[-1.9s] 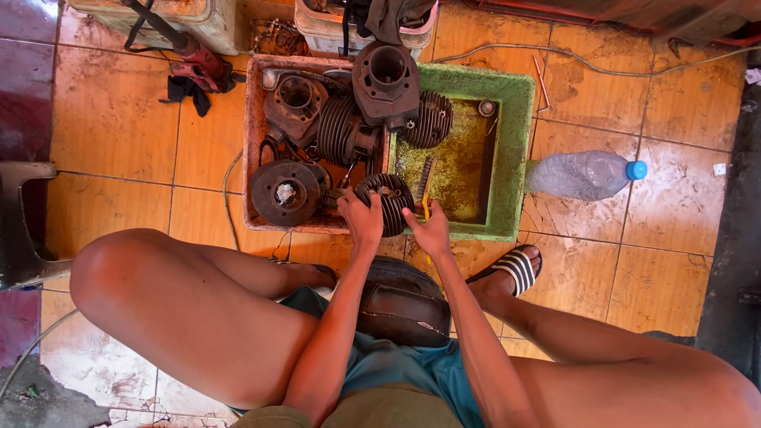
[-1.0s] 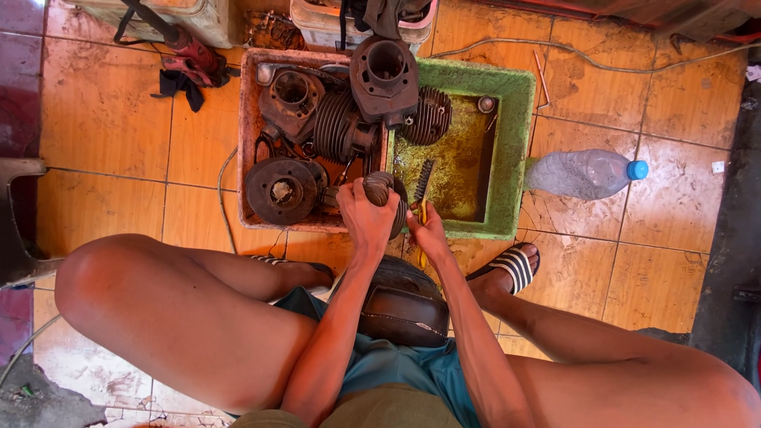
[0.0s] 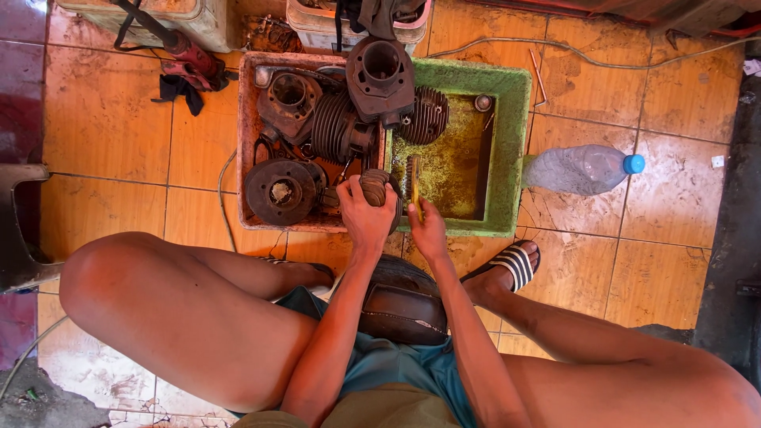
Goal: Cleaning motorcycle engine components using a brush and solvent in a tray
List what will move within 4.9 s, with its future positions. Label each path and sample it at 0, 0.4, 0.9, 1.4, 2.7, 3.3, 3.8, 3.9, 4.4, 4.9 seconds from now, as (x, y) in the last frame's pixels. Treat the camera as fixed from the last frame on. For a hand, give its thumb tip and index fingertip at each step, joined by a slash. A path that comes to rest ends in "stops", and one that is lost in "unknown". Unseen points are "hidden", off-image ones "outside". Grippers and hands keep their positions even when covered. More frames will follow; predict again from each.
yellow-handled wire brush: (415, 199) (410, 189) (408, 181) (419, 177) (413, 193) (412, 193) (417, 187) (421, 196) (408, 202) (403, 206)
right hand: (408, 204)/(415, 200) (414, 202)/(413, 188) (413, 195)/(412, 182) (424, 191)/(420, 183) (416, 208)/(413, 199) (412, 207)/(412, 198) (408, 192)/(421, 170) (411, 193)/(426, 175) (407, 189)/(412, 193) (408, 192)/(409, 199)

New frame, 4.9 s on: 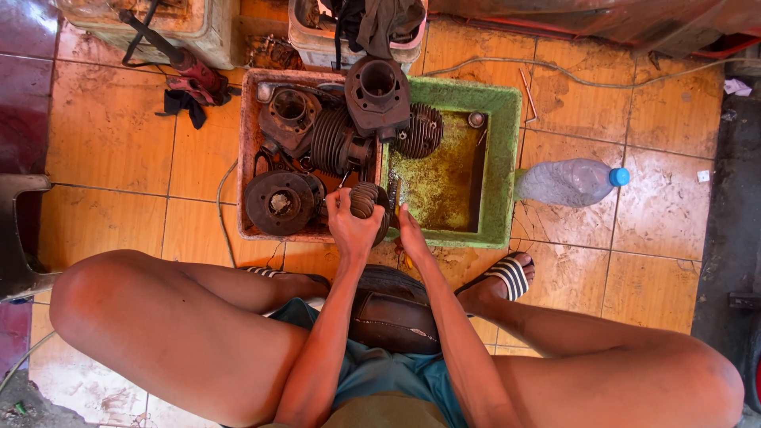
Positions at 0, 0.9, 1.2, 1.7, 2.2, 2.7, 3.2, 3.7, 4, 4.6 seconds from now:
round finned metal cylinder head: (369, 209) (368, 204) (366, 204) (365, 205) (370, 207) (378, 209) (376, 209) (380, 210) (370, 207) (384, 202)
yellow-handled wire brush: (398, 216) (394, 200) (395, 203) (395, 201) (397, 205) (401, 204) (401, 209) (406, 212) (400, 214) (452, 180)
left hand: (373, 207)/(351, 189) (369, 206)/(351, 185) (367, 206)/(349, 186) (368, 209)/(351, 188) (372, 214)/(358, 194) (379, 216)/(366, 194) (375, 219)/(365, 197) (380, 221)/(369, 198) (372, 215)/(360, 195) (364, 195)/(351, 177)
right hand: (403, 202)/(404, 210) (396, 218)/(392, 204) (396, 224)/(392, 213) (395, 207)/(391, 195) (398, 217)/(394, 207) (400, 214)/(395, 204) (399, 220)/(395, 209) (408, 222)/(404, 213) (399, 221)/(396, 210) (447, 188)/(451, 174)

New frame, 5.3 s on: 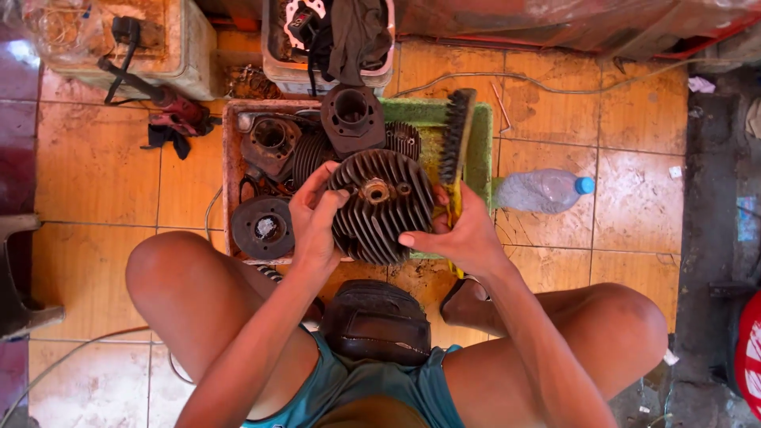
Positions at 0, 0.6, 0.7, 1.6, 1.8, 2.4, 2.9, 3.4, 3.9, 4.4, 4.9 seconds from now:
round finned metal cylinder head: (379, 206) (391, 218) (390, 221) (395, 223) (395, 223) (395, 242) (393, 236) (390, 230) (383, 221) (367, 212) (375, 215)
yellow-handled wire brush: (455, 178) (441, 191) (438, 195) (420, 209) (466, 190) (444, 196) (425, 225) (433, 201) (429, 216) (439, 233) (449, 219)
left hand: (346, 194)/(341, 166) (335, 191)/(360, 204) (334, 193)/(355, 208) (387, 204)/(387, 194) (372, 211)/(408, 183) (349, 211)/(415, 192) (330, 204)/(378, 192) (337, 207)/(382, 199) (335, 207)/(378, 202) (338, 211)/(379, 208) (340, 210)/(379, 210)
right hand: (393, 240)/(434, 204) (387, 236)/(428, 210) (388, 237)/(430, 211) (386, 252)/(420, 231) (484, 205)/(451, 216) (438, 205)/(423, 181) (418, 239)/(400, 226) (422, 212)/(410, 201) (416, 230)/(406, 222) (428, 246)/(415, 236) (432, 232)/(423, 220)

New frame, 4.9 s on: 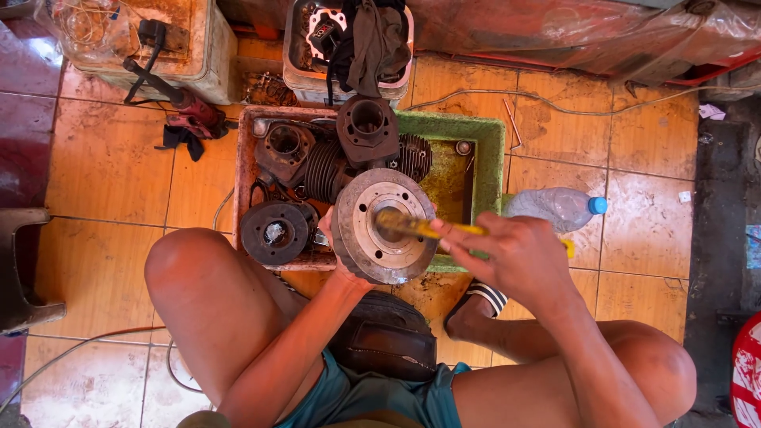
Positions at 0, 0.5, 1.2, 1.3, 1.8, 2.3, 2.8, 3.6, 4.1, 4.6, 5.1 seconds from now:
round finned metal cylinder head: (385, 226) (386, 233) (397, 241) (401, 243) (398, 242) (398, 240) (397, 237) (394, 237) (389, 231) (390, 228) (365, 207)
yellow-handled wire brush: (466, 232) (475, 235) (440, 240) (457, 217) (434, 242) (439, 218) (438, 204) (435, 234) (429, 235) (433, 218) (403, 238)
left hand: (350, 219)/(389, 221) (349, 223)/(386, 226) (361, 212)/(405, 221) (362, 213)/(406, 222) (361, 210)/(404, 220) (370, 217)/(415, 222) (363, 208)/(412, 208) (351, 204)/(405, 199) (346, 200)/(399, 192) (340, 198)/(395, 186) (329, 189)/(371, 179)
right hand: (449, 244)/(440, 232) (461, 246)/(445, 240) (426, 247)/(423, 244) (444, 222)/(441, 221) (422, 252)/(421, 240) (433, 230)/(426, 224) (433, 218)/(426, 204) (422, 238)/(419, 229) (423, 240)/(411, 231) (424, 225)/(428, 224) (369, 266)/(383, 205)

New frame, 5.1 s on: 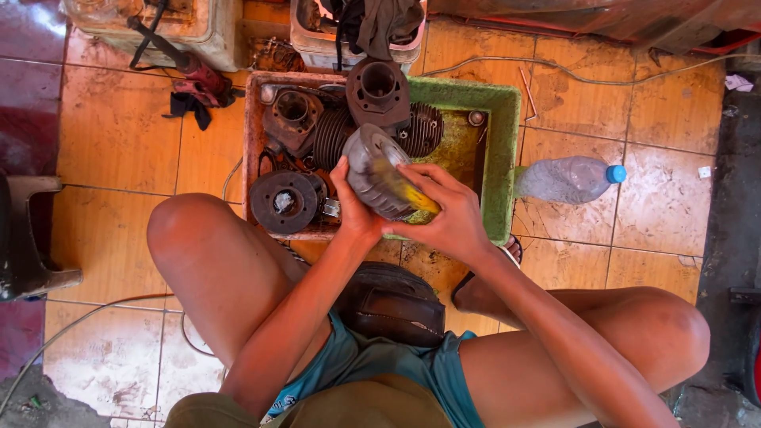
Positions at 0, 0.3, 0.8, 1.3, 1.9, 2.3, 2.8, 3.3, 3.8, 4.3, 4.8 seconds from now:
round finned metal cylinder head: (379, 172) (378, 187) (378, 203) stops
yellow-handled wire brush: (419, 200) (402, 199) (416, 199) (416, 209) (417, 211) (422, 211) (469, 207) (447, 190) (412, 215) (409, 209) (414, 218)
left hand: (342, 155)/(384, 147) (349, 164)/(383, 165) (371, 176)/(344, 207) (366, 198)/(350, 206) (395, 204)/(350, 197) (397, 204)/(352, 197) (396, 205)/(351, 198) (393, 206)/(349, 196) (394, 204)/(351, 192) (394, 205)/(357, 189) (389, 203)/(355, 187)
right hand: (383, 228)/(398, 166) (377, 225)/(391, 177) (383, 212)/(393, 206) (392, 210)/(408, 212) (399, 216)/(408, 218) (408, 208)/(420, 209) (457, 220)/(475, 208) (450, 203)/(446, 180) (418, 229)/(415, 220) (416, 224)/(407, 214) (422, 231)/(417, 212)

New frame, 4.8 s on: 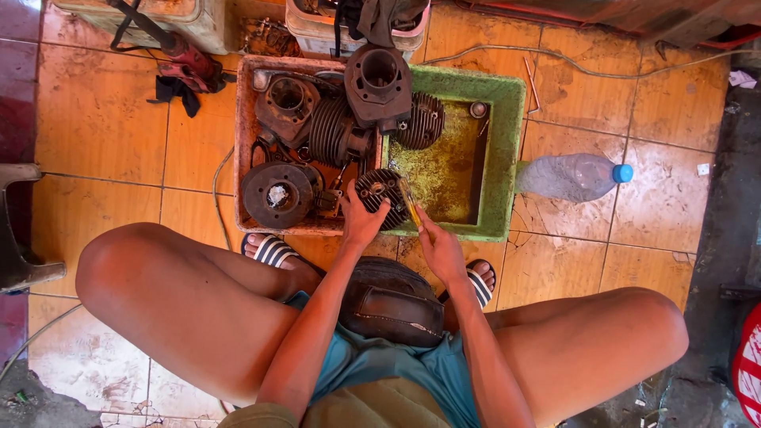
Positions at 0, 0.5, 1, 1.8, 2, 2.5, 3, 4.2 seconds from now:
yellow-handled wire brush: (415, 215) (408, 211) (409, 212) (412, 214) (399, 201) (399, 199) (406, 207) (407, 210)
left hand: (388, 198)/(352, 180) (392, 200)/(371, 179) (387, 199)/(367, 172) (383, 192)/(366, 170) (383, 193)/(369, 173) stops
right hand: (423, 229)/(417, 209) (411, 223)/(426, 196) (389, 217)/(396, 217) (415, 230)/(411, 211) (401, 216)/(399, 201) (404, 216)/(397, 201) (409, 223)/(402, 206) (408, 225)/(401, 216)

